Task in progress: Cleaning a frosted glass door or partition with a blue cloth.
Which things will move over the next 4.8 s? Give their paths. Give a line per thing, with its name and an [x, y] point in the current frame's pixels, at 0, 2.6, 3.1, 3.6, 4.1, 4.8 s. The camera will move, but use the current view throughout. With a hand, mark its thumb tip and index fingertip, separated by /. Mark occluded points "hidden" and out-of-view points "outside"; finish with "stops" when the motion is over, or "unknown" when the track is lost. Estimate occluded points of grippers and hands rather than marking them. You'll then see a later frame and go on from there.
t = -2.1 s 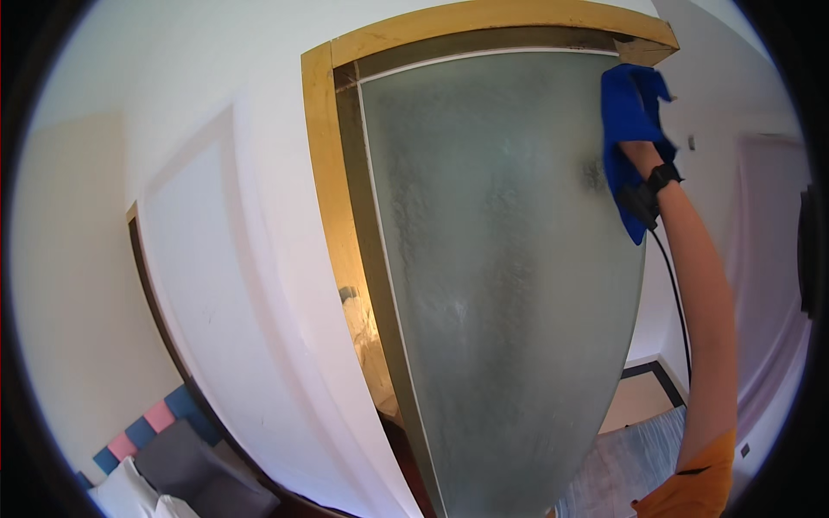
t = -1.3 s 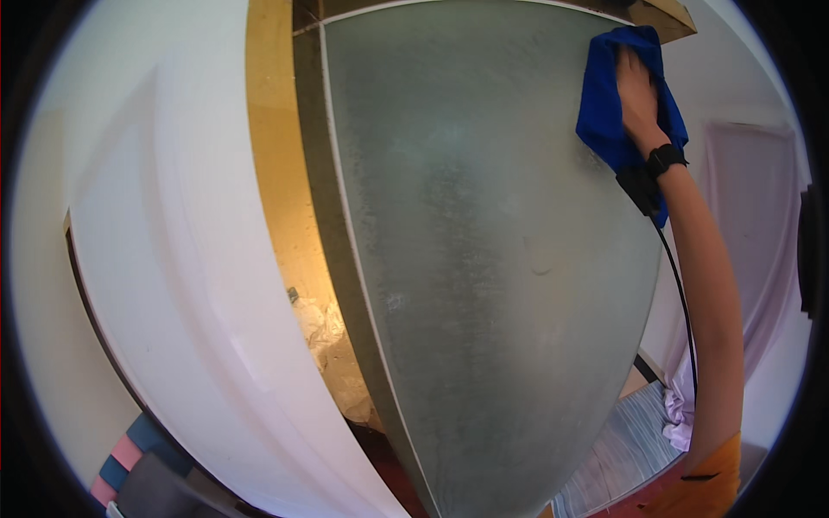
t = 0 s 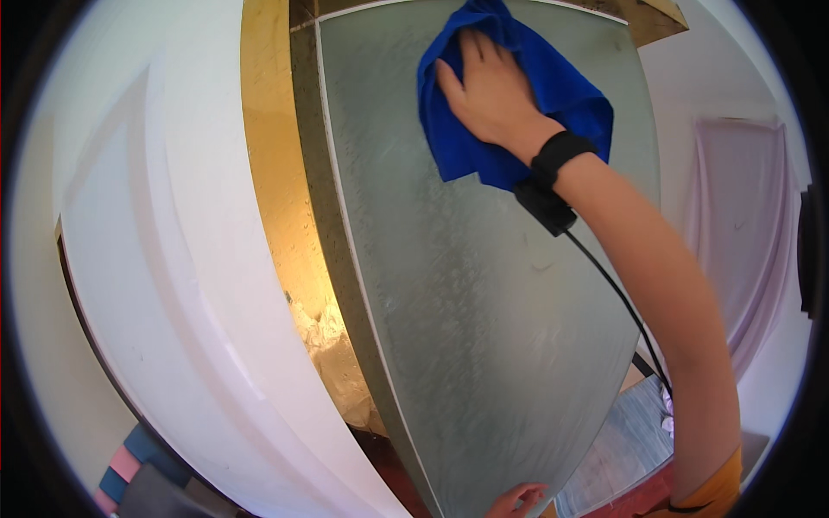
blue cleaning cloth: [512, 93] [462, 160] [391, 164] [615, 437] outside outside
left hand: [537, 495]/[542, 490] [434, 89]/[353, 41] [351, 188]/[335, 116] [477, 428]/[478, 401] outside outside/[493, 511]
right hand: [435, 67]/[463, 29] [371, 54]/[351, 24] [425, 72]/[405, 35] [636, 392]/[607, 388] [587, 500]/[576, 515] [632, 499]/[616, 491]

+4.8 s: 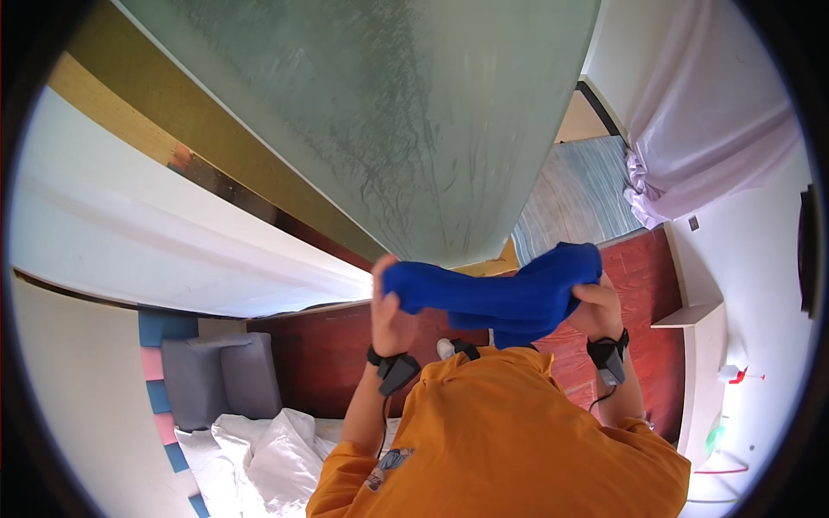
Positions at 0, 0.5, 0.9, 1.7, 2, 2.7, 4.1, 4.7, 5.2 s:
blue cleaning cloth: [499, 298] [499, 304] [462, 278] [466, 288] [484, 299] [482, 315] [494, 286] [492, 231] [474, 288]
left hand: [398, 294]/[407, 256] [466, 313]/[472, 307] [425, 294]/[423, 295] [414, 300]/[408, 289] [420, 296]/[435, 295] [440, 319]/[435, 303] [482, 304]/[484, 311] [460, 269]/[459, 253] [437, 280]/[449, 269]
right hand: [567, 279]/[548, 258] [532, 262]/[522, 254] [511, 273]/[515, 260] [506, 271]/[508, 256] [528, 266]/[512, 268] [511, 302]/[505, 295] [504, 281]/[493, 266] [511, 252]/[502, 223] [505, 282]/[487, 276]

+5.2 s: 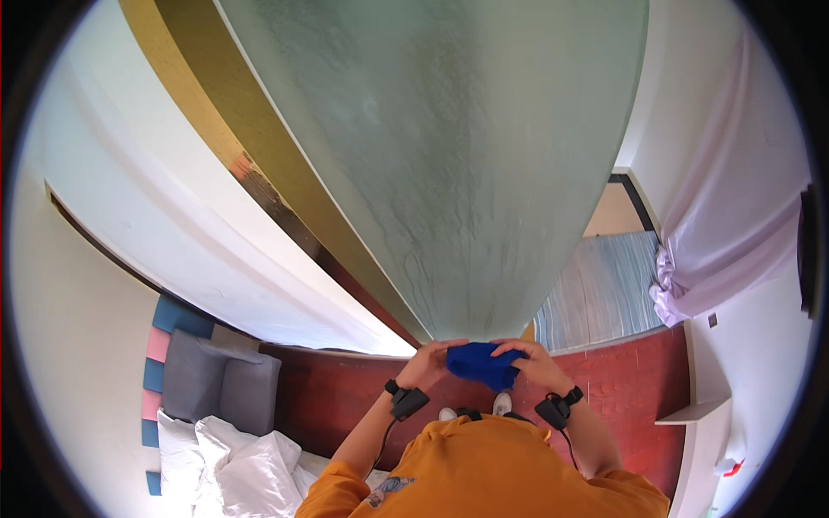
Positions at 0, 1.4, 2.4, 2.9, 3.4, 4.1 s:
left hand: [451, 350]/[464, 343] outside outside outside outside outside
right hand: [511, 363]/[495, 355] outside outside outside outside outside

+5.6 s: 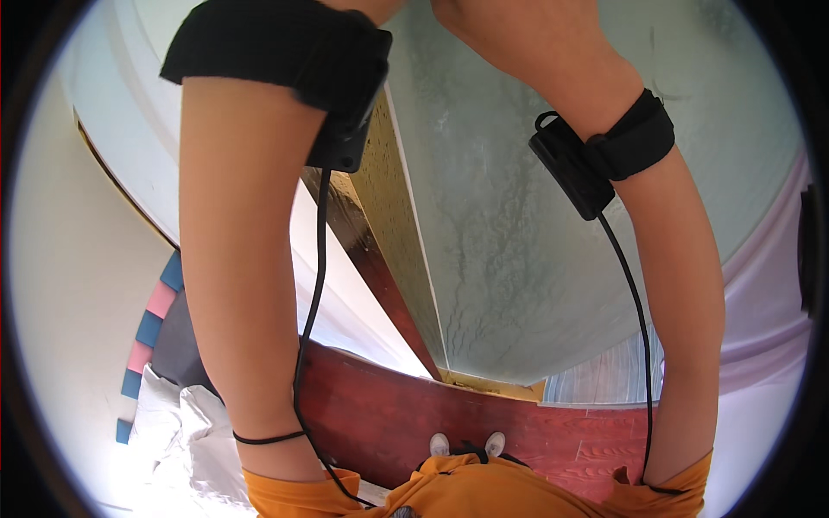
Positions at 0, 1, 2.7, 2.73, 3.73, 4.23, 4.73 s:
blue cleaning cloth: hidden outside [510, 77] [500, 82] hidden hidden [471, 121]
left hand: outside [378, 29]/[398, 10] [404, 104]/[420, 82] [401, 120]/[420, 94] outside outside [442, 168]/[443, 130]
right hand: outside [454, 38]/[430, 3] [449, 107]/[441, 78] [447, 119]/[440, 89] outside outside [467, 172]/[457, 138]

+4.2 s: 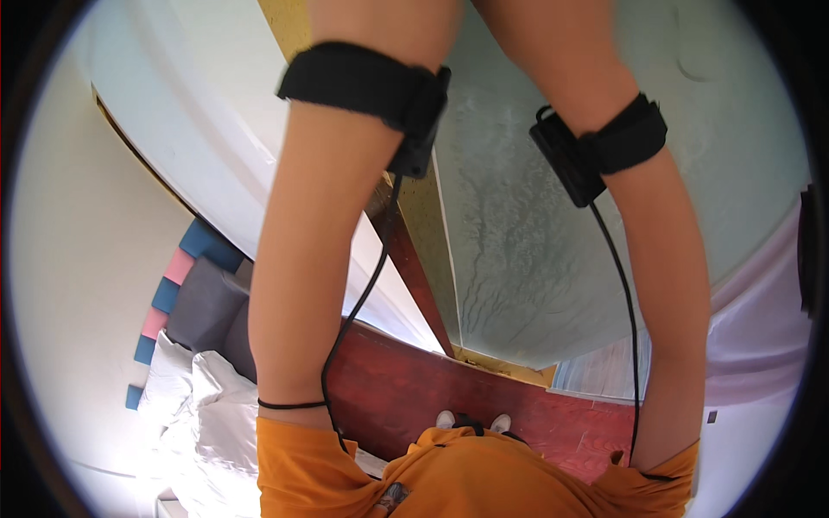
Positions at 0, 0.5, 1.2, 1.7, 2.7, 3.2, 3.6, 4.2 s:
blue cleaning cloth: hidden [478, 74] outside outside [480, 189] [485, 166] outside outside
left hand: outside [445, 125]/[445, 83] [416, 3]/outside outside [455, 221]/[456, 203] [447, 204]/[452, 176] outside [443, 14]/[445, 2]
right hand: outside [473, 130]/[462, 92] [462, 34]/outside outside [470, 227]/[468, 209] [473, 209]/[465, 187] outside [474, 28]/outside

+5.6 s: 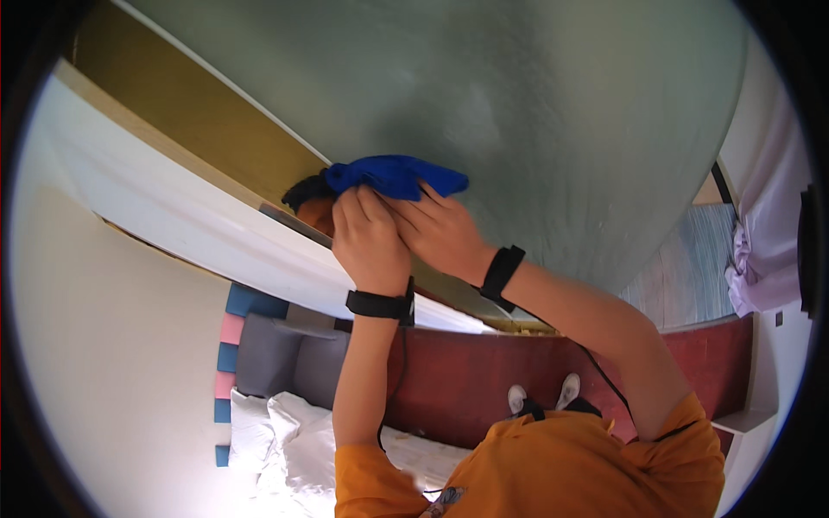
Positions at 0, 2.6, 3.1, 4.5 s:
blue cleaning cloth: [392, 176] hidden [450, 188] [318, 17]
left hand: [377, 205]/[367, 186] [377, 203]/[377, 204] [400, 212]/[401, 210] [277, 67]/[275, 68]
right hand: [399, 223]/[383, 200] [414, 205]/[390, 198] [431, 215]/[418, 200] [304, 79]/[275, 63]

